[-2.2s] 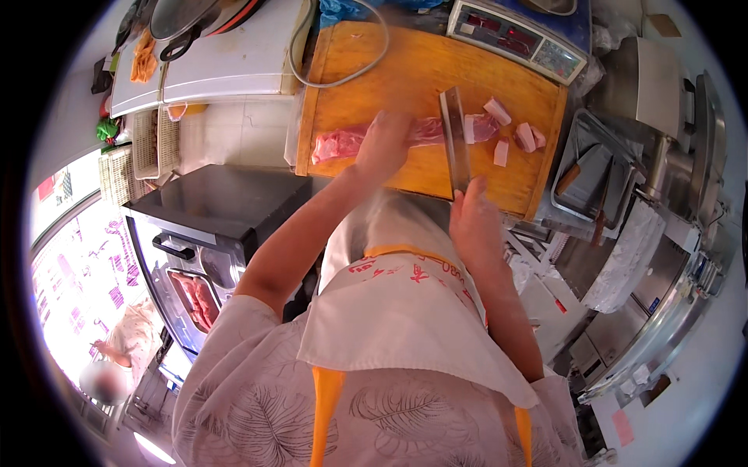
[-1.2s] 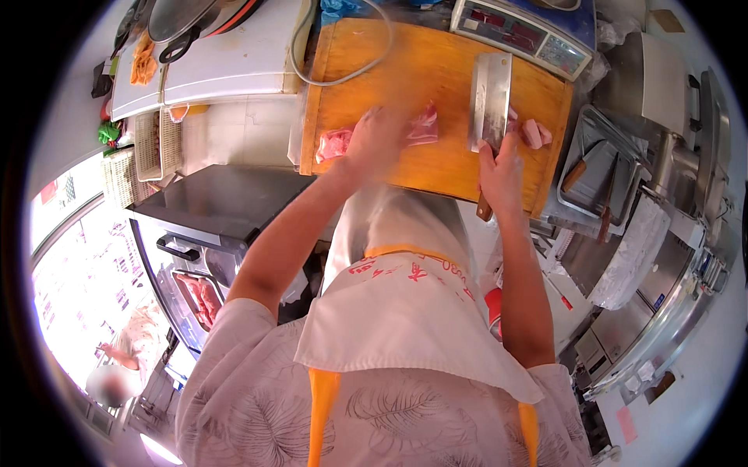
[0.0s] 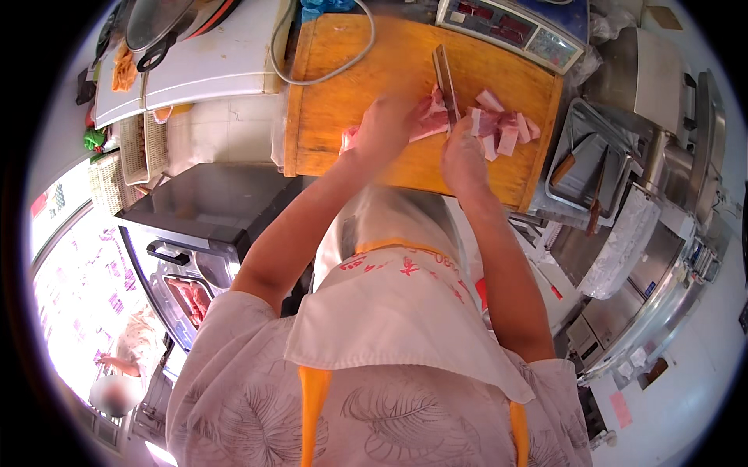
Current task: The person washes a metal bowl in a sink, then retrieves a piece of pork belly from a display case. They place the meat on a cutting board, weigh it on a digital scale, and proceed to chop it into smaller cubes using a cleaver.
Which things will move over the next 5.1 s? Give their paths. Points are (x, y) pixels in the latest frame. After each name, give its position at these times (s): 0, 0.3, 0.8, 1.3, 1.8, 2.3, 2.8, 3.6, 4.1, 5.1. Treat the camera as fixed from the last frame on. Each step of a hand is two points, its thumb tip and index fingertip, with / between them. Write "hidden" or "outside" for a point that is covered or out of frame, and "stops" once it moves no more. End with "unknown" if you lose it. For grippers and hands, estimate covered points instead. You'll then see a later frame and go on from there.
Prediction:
steel cleaver with wooden handle: (446, 91) (446, 90) (443, 83) (445, 121) (433, 100) (441, 123) (432, 107) (434, 117) (458, 104) (440, 88)
strip of pork belly: (400, 128) (402, 126) (397, 140) (402, 123) (389, 131) (394, 124) (384, 129) (399, 123) (390, 123) (397, 128)
left hand: (418, 126)/(416, 111) (417, 122)/(418, 109) (408, 133)/(416, 122) (409, 111)/(410, 101) (411, 117)/(416, 105) (391, 139)/(392, 111) (387, 143)/(396, 119) (396, 126)/(397, 112) (382, 128)/(391, 108) (395, 134)/(407, 116)
right hand: (450, 141)/(464, 127) (449, 140)/(463, 124) (443, 132)/(458, 117) (451, 175)/(468, 152) (437, 151)/(445, 135) (447, 178)/(464, 159) (433, 149)/(444, 137) (438, 176)/(453, 153) (456, 145)/(472, 135) (435, 126)/(451, 120)

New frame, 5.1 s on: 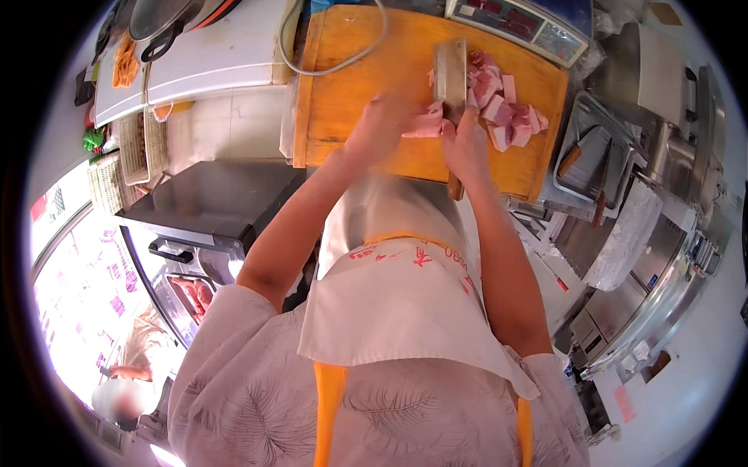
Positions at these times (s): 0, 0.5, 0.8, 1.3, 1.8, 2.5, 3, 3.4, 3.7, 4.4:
steel cleaver with wooden handle: (451, 84) (446, 108) (431, 102) (448, 92) (432, 121) (449, 108) (422, 121) (418, 112) (433, 108) (492, 119)
left hand: (407, 129)/(419, 111) (404, 117)/(405, 106) (409, 118)/(409, 104) (409, 128)/(412, 113) (408, 124)/(407, 111) (404, 126)/(406, 115) (404, 122)/(406, 115) (406, 125)/(411, 123) (408, 129)/(412, 126) (396, 117)/(404, 111)
right hand: (446, 121)/(462, 115) (450, 164)/(468, 144) (439, 150)/(451, 133) (447, 131)/(462, 120) (440, 175)/(458, 149) (443, 159)/(458, 153) (437, 179)/(449, 155) (430, 169)/(443, 146) (441, 150)/(455, 136) (490, 176)/(503, 162)

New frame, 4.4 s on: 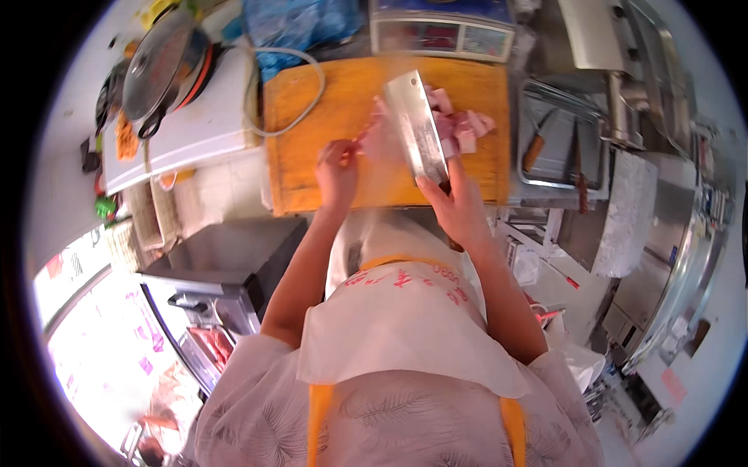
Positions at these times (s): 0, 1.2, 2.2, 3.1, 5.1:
steel cleaver with wooden handle: (417, 130) (561, 149) stops
large bunch of pork cubes: (450, 126) (434, 130) (426, 159) (660, 68) (663, 87)
left hand: (350, 152)/(355, 146) (423, 163)/(418, 101) (401, 129)/(416, 138) (688, 56)/(679, 63) (407, 147)/(375, 96)
right hand: (432, 182)/(445, 166) (451, 165)/(472, 112) (462, 142)/(448, 137) (697, 92)/(677, 75) (663, 16)/(658, 5)

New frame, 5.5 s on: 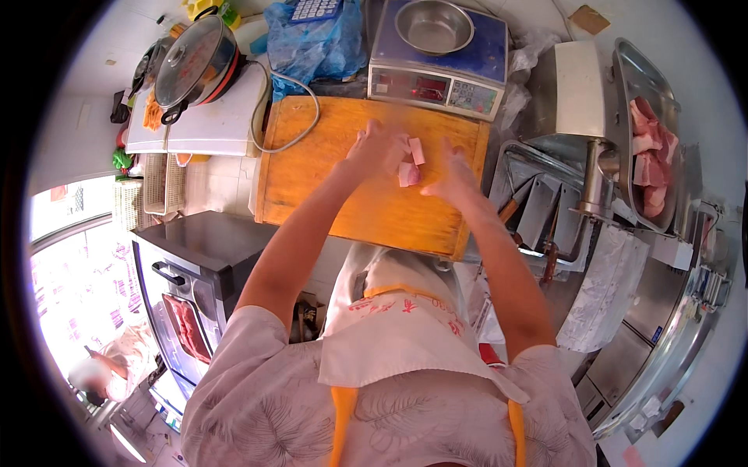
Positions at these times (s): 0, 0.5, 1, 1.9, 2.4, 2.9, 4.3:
small bunch of pork cubes: (404, 160) (406, 178) (411, 182) (655, 139) hidden hidden hidden
left hand: (390, 185)/(404, 129) (400, 197)/(401, 153) (405, 203)/(422, 168) (640, 163)/(656, 143) (382, 316)/(378, 301) (396, 405)/(390, 405) (296, 325)/(297, 320)
right hand: (429, 184)/(445, 140) (403, 192)/(417, 162) (410, 202)/(426, 159) (670, 160)/(672, 154) (397, 310)/(386, 292) (342, 375)/(343, 369) (288, 303)/(284, 299)

